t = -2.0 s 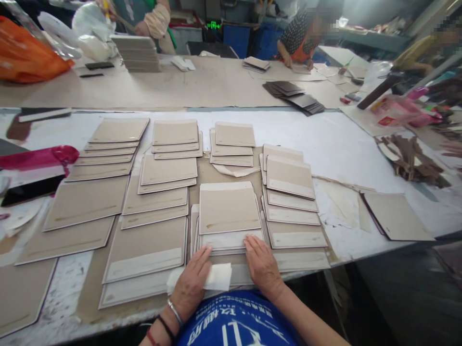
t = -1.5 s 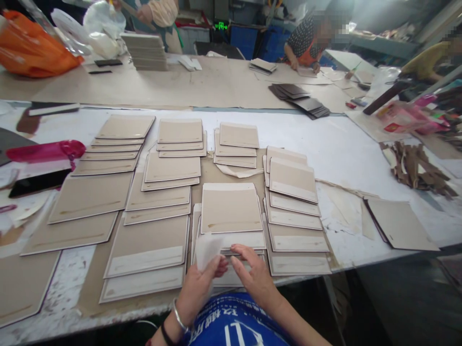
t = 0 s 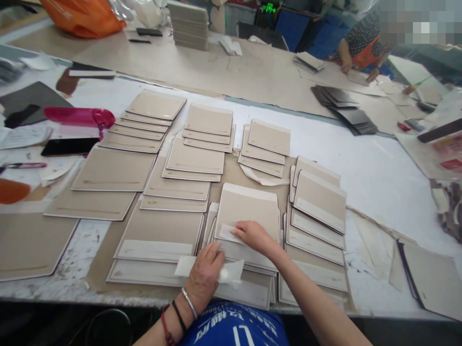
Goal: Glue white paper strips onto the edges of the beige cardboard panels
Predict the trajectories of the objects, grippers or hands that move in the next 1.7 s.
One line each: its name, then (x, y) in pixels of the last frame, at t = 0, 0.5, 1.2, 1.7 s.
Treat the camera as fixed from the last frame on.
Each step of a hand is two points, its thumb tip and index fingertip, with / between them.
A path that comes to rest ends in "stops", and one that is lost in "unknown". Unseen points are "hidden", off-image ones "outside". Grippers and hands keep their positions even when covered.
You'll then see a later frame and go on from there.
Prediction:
white paper strip: (232, 235) (228, 233) (246, 235) (246, 236)
right hand: (234, 231)/(239, 239) (230, 229)/(233, 232) (271, 235)/(274, 240) (271, 238)/(272, 239)

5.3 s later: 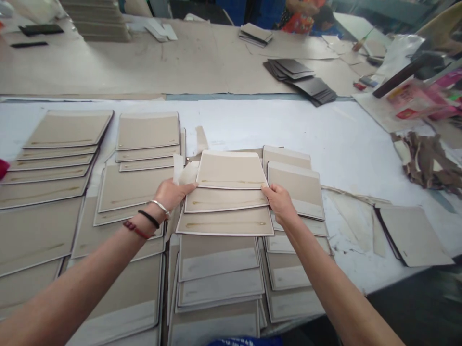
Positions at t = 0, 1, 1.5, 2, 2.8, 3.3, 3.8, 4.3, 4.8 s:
bunch of white paper strips: (184, 173) (177, 322) (202, 323) outside outside outside outside outside outside
white paper strip: hidden hidden hidden (258, 333) (224, 317) (219, 297) (218, 288) stops
beige cardboard panel: (231, 170) (225, 213) stops
left hand: (198, 185)/(193, 184) (196, 341)/outside (202, 337)/(213, 318) outside outside/(180, 342) (166, 344)/(185, 330) outside/(187, 338) (174, 343)/(188, 333) outside/(187, 331)
right hand: (264, 186)/(269, 195) (187, 340)/(187, 325) (202, 330)/(204, 319) (228, 291)/(234, 294) (195, 295)/(205, 305) (229, 297)/(235, 303) (247, 280)/(252, 278) (246, 282)/(251, 278) outside/(219, 302)

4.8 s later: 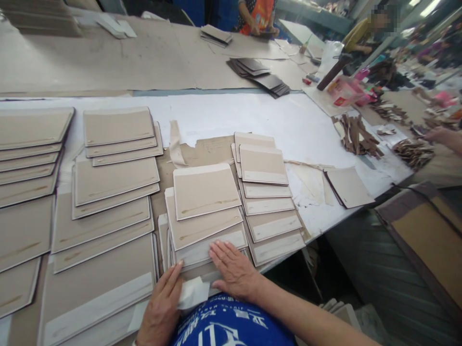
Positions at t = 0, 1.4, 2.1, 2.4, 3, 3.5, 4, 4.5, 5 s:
bunch of white paper strips: (189, 293) (178, 265) (188, 282) (184, 274) (185, 271) (184, 270) stops
white paper strip: hidden hidden (189, 234) (189, 235) (191, 233) (210, 225) (209, 230) (208, 227) (208, 227)
left hand: (174, 293)/(186, 282) (194, 263)/(198, 260) (174, 285)/(190, 271) (164, 279)/(183, 262) (164, 282)/(183, 264) (165, 278)/(184, 262) (166, 277)/(184, 261) (169, 271)/(184, 262) (168, 273)/(184, 262)
right hand: (213, 288)/(210, 254) (193, 256)/(197, 271) (189, 228)/(197, 233) (187, 229)/(193, 229) (185, 230)/(192, 228) (183, 232)/(189, 229) (183, 232)/(187, 231) (236, 215)/(241, 218) (234, 214)/(237, 213)

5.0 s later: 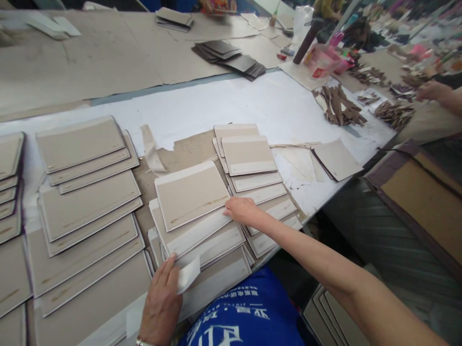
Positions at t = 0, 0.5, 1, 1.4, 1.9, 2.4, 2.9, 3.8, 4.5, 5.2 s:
bunch of white paper strips: (183, 279) (183, 279) (185, 277) (184, 279) (187, 275) (197, 272) (196, 271) (195, 272) (198, 269) (153, 271)
white paper strip: (200, 232) (201, 232) (198, 233) (200, 232) (192, 235) (197, 232) (197, 232) (199, 231) (203, 230) (209, 226)
left hand: (166, 289)/(181, 274) (167, 290)/(182, 275) (166, 287)/(183, 274) (164, 290)/(181, 276) (202, 279)/(209, 287) (178, 284)/(196, 265) (179, 281)/(194, 262) (179, 279)/(195, 261) (178, 278)/(195, 257) (177, 261)/(185, 248)
right hand: (225, 212)/(229, 211) (225, 214)/(227, 211) (226, 225)/(225, 213) (232, 232)/(230, 214) (190, 270)/(198, 277) (232, 212)/(227, 209) (227, 211)/(229, 212) (227, 212)/(229, 212) (229, 228)/(228, 214) (176, 258)/(185, 262)

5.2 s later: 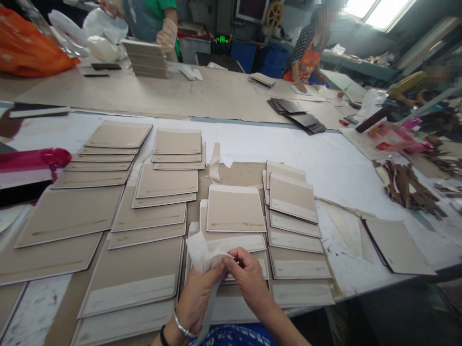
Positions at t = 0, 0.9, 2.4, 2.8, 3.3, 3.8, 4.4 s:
bunch of white paper strips: (204, 257) (210, 257) (215, 248) (214, 248) (215, 250) (207, 240) (179, 296)
left hand: (228, 259)/(229, 252) (198, 256)/(211, 253) (204, 246)/(212, 247) (202, 247)/(211, 246) (203, 245)/(213, 245) (204, 242)/(212, 238) (188, 310)/(190, 317)
right hand: (224, 256)/(226, 264) (217, 220)/(220, 224) (259, 221)/(263, 225) (259, 222)/(262, 225) (259, 222)/(264, 226) (278, 223)/(273, 239) (221, 278)/(234, 283)

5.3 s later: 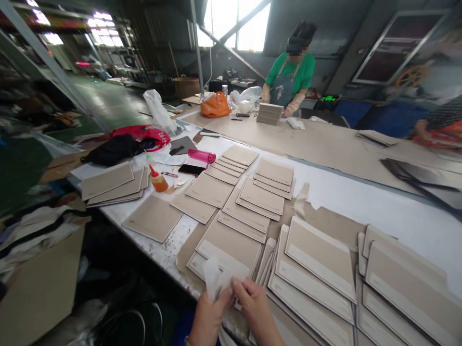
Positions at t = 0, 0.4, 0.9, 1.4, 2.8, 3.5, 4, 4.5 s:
bunch of white paper strips: (214, 279) (205, 225) (222, 207) (224, 206) hidden (231, 200) (233, 195) (236, 190)
beige cardboard panel: (262, 197) (262, 197) (262, 197) (262, 197) (262, 196) (253, 204) (253, 198) (254, 198)
beige cardboard panel: (257, 210) (257, 210) (257, 210) (257, 210) (255, 213) (243, 227) stops
beige cardboard panel: (246, 218) (246, 218) (245, 216) (245, 215) (232, 240) stops
beige cardboard panel: (241, 230) (241, 230) (240, 228) (240, 228) (225, 250) (225, 250) (225, 250) hidden
left hand: (236, 286)/(234, 281) (208, 228)/(208, 236) (220, 207)/(221, 208) (222, 207)/(222, 209) unknown
right hand: (234, 280)/(235, 298) (244, 236)/(239, 242) (271, 227)/(268, 230) (270, 224)/(268, 230) (281, 210)/(280, 214) (271, 230)/(274, 235) (272, 217)/(275, 220) unknown

